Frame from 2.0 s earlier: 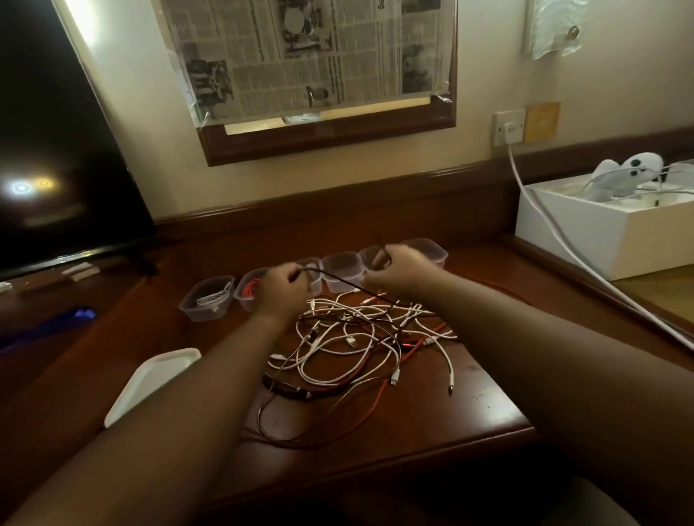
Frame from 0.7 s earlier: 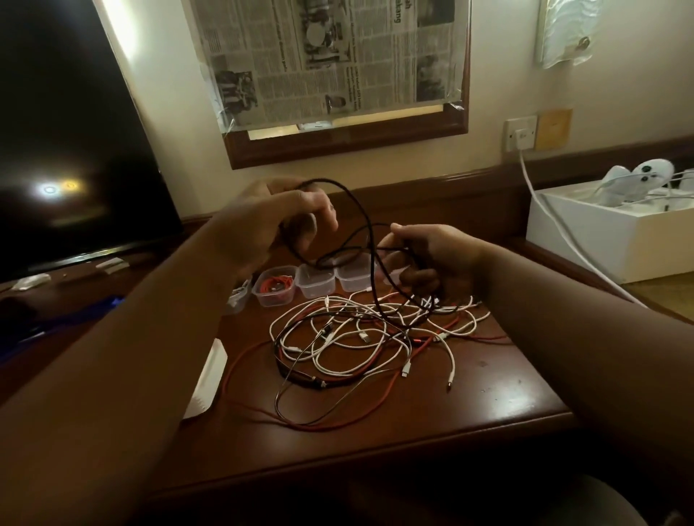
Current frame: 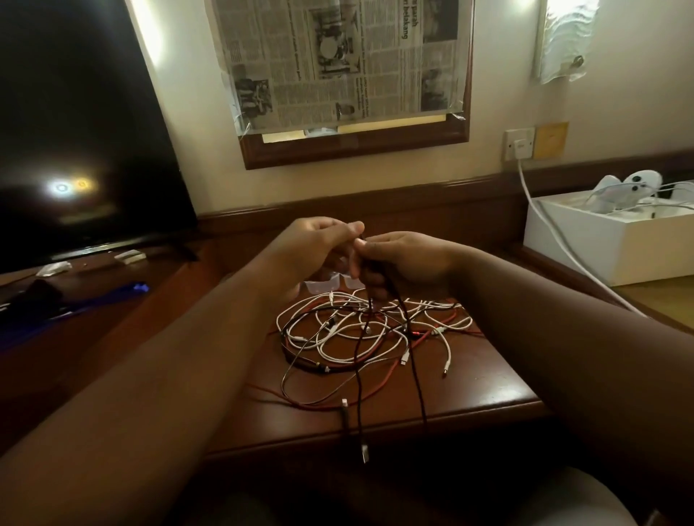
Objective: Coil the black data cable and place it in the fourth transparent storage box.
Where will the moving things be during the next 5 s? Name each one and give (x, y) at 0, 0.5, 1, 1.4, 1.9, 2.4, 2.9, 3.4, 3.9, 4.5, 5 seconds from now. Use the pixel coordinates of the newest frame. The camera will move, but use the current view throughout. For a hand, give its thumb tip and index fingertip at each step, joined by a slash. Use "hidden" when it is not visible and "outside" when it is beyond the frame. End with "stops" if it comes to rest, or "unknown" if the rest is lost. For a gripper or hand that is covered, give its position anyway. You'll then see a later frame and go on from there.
black data cable: (375, 273) (336, 277) (284, 258) (351, 292) (298, 279) (326, 351) (358, 292) (359, 286) (360, 271) (358, 270) (361, 288)
left hand: (358, 225)/(362, 243) (339, 224)/(351, 214) (293, 217)/(304, 205) (355, 264)/(351, 278) (309, 233)/(319, 247) (362, 277)/(368, 294) (358, 280)/(368, 294) (351, 263)/(345, 275) (358, 291)/(359, 299) (351, 287)/(359, 311) (341, 268)/(340, 279)
right hand: (356, 245)/(355, 277) (358, 276)/(350, 287) (369, 256)/(373, 281) (349, 275)/(354, 280) (359, 251)/(362, 277) (370, 262)/(367, 271) (415, 194)/(361, 235) (365, 227)/(357, 300) (387, 194)/(346, 250) (408, 191)/(355, 244) (362, 228)/(357, 300)

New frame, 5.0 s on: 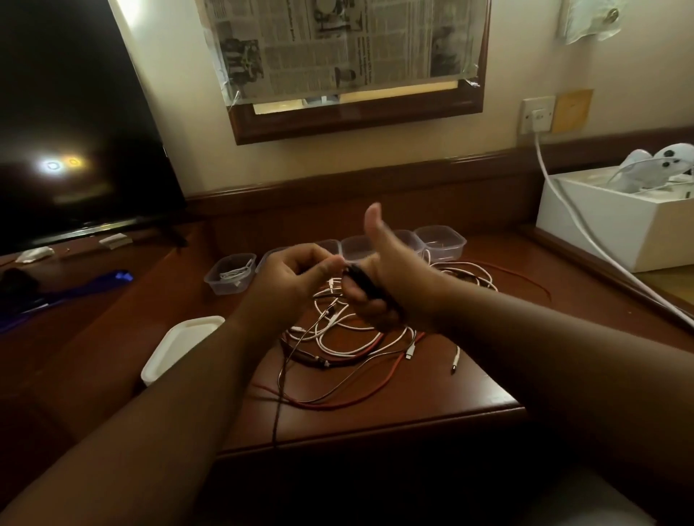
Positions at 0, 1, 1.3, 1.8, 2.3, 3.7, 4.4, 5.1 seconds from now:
black data cable: (363, 282) (356, 248) (354, 251) (358, 253) (368, 288) (361, 272) (369, 275) (379, 259)
left hand: (341, 259)/(340, 271) (344, 272)/(358, 282) (351, 285)/(360, 297) (344, 279)/(351, 288) (353, 271)/(368, 277) (348, 250)/(359, 260) (363, 259)/(369, 272) (364, 262)/(374, 256)
right hand: (365, 213)/(359, 297) (440, 174)/(327, 211) (417, 176)/(326, 216) (328, 242)/(343, 297) (344, 223)/(361, 296) (361, 257)/(350, 261) (375, 258)/(364, 263) (390, 242)/(388, 244)

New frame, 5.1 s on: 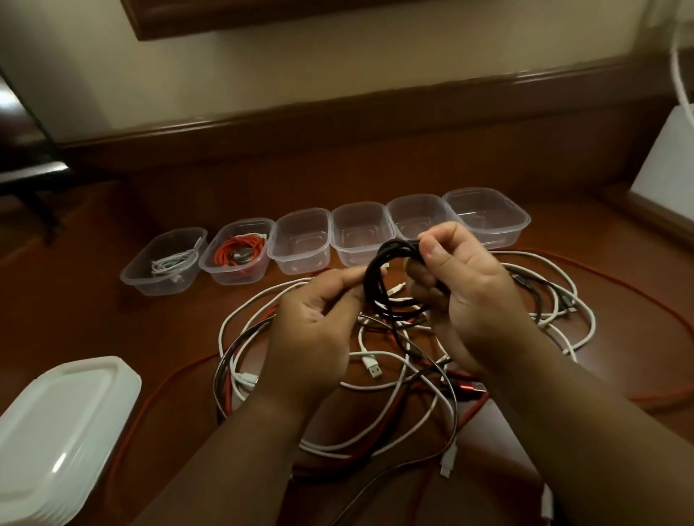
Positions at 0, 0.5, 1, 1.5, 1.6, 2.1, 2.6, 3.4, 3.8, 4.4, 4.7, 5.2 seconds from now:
black data cable: (396, 279) (385, 296) (393, 283) (395, 270) (393, 274) (363, 287) (369, 287) (390, 256) (378, 258) (378, 261) (380, 268) (369, 267)
left hand: (365, 282)/(386, 271) (372, 307)/(377, 263) (350, 292)/(362, 284) (357, 288)/(369, 278) (363, 297)/(374, 289) (352, 298)/(354, 284) (345, 294)/(361, 272) (364, 292)/(374, 270) (380, 302)/(377, 289) (361, 294)/(370, 270) (359, 294)/(367, 276) (357, 294)/(362, 278)
right hand: (420, 244)/(418, 249) (392, 260)/(395, 261) (410, 253)/(410, 249) (424, 242)/(391, 229) (418, 247)/(387, 241) (388, 269)/(365, 265) (386, 271)/(368, 267) (414, 248)/(396, 247) (408, 254)/(386, 258) (385, 273)/(370, 270) (382, 280)/(407, 245) (365, 299)/(364, 297)

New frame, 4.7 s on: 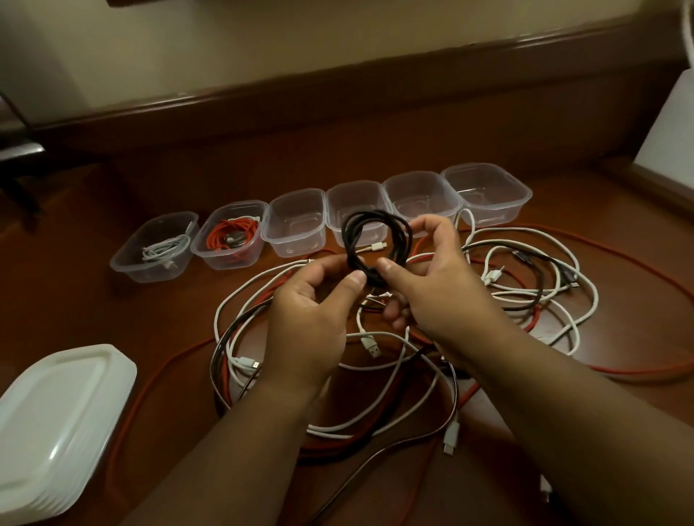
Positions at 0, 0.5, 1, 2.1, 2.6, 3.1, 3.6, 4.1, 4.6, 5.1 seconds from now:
black data cable: (376, 246) (365, 245) (364, 246) (357, 251) (357, 254) (355, 251) (288, 247) (290, 209) (302, 219) (287, 228)
black data cable: (331, 454) (331, 454) (331, 454) (331, 454) (331, 454) (331, 454) (331, 454) (331, 454) (331, 454) (288, 284)
left hand: (355, 274)/(363, 255) (353, 274)/(357, 257) (353, 272)/(357, 253) (328, 275)/(318, 256) (322, 269)/(327, 238) (345, 264)/(331, 240) (255, 244)/(261, 235) (265, 200)/(270, 196) (299, 208)/(296, 213) (283, 271)/(288, 263)
right hand: (379, 259)/(404, 222) (361, 279)/(361, 277) (364, 285)/(348, 286) (354, 292)/(353, 286) (371, 263)/(353, 265) (361, 266)/(359, 236) (306, 231)/(302, 202) (328, 287)/(331, 253) (333, 281)/(330, 254) (344, 281)/(338, 256)

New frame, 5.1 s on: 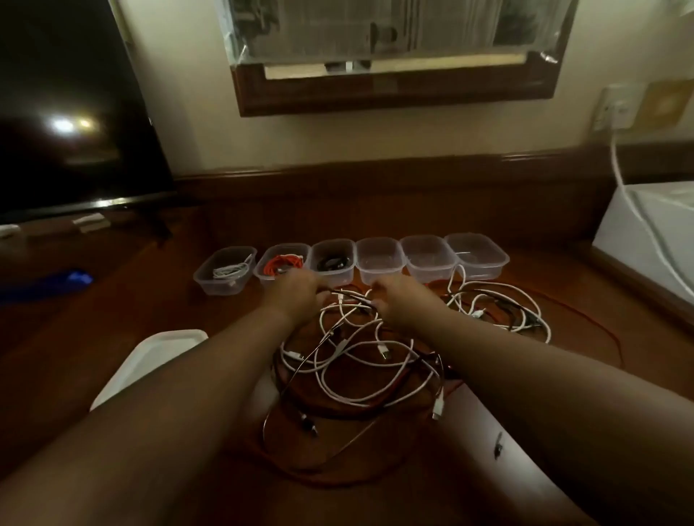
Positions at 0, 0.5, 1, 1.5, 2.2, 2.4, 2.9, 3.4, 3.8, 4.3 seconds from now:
black data cable: (347, 291) (376, 257) (379, 234) (355, 237) (440, 207) (491, 168) (396, 212) (432, 188) (417, 288) (292, 525)
left hand: (328, 292)/(331, 288) (341, 244)/(343, 237) (334, 216)/(337, 216) (321, 131)/(335, 107) (402, 317)/(413, 321) (373, 278)/(371, 299) (350, 204)/(343, 223) (328, 182)/(341, 181) (315, 191)/(349, 177) (324, 251)/(348, 230)
right hand: (372, 302)/(368, 286) (404, 277)/(402, 274) (421, 261)/(422, 244) (332, 307)/(365, 228) (442, 149)/(420, 160) (462, 140)/(445, 155) (397, 227)/(403, 247) (423, 196)/(416, 223) (400, 282)/(400, 310) (371, 313)/(408, 317)

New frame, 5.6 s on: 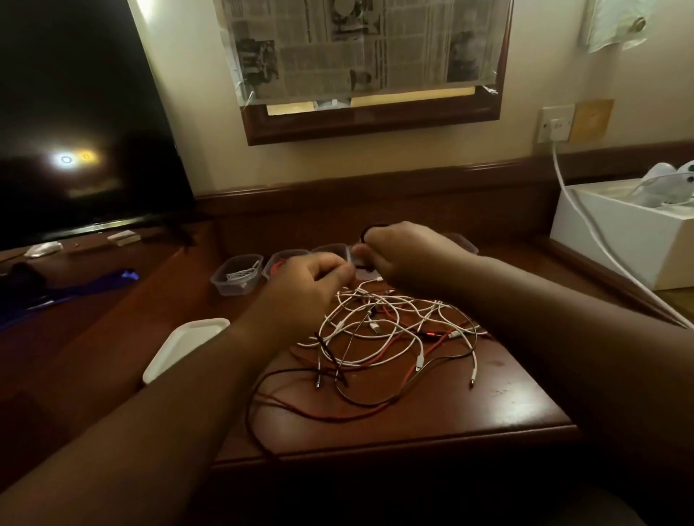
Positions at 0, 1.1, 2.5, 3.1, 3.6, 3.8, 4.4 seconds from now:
black data cable: (363, 241) (376, 249) (341, 277) (390, 211) (378, 284) (362, 280) (355, 272)
left hand: (352, 263)/(360, 282) (358, 262)/(366, 270) (361, 274)/(359, 270) (362, 258)/(368, 258) (385, 276)/(378, 275) (384, 270)/(371, 284) (341, 246)/(347, 265)
right hand: (354, 247)/(365, 263) (422, 162)/(379, 220) (346, 235)/(360, 298) (353, 202)/(361, 247) (364, 213)/(379, 306) (370, 217)/(358, 276) (363, 251)/(349, 257)

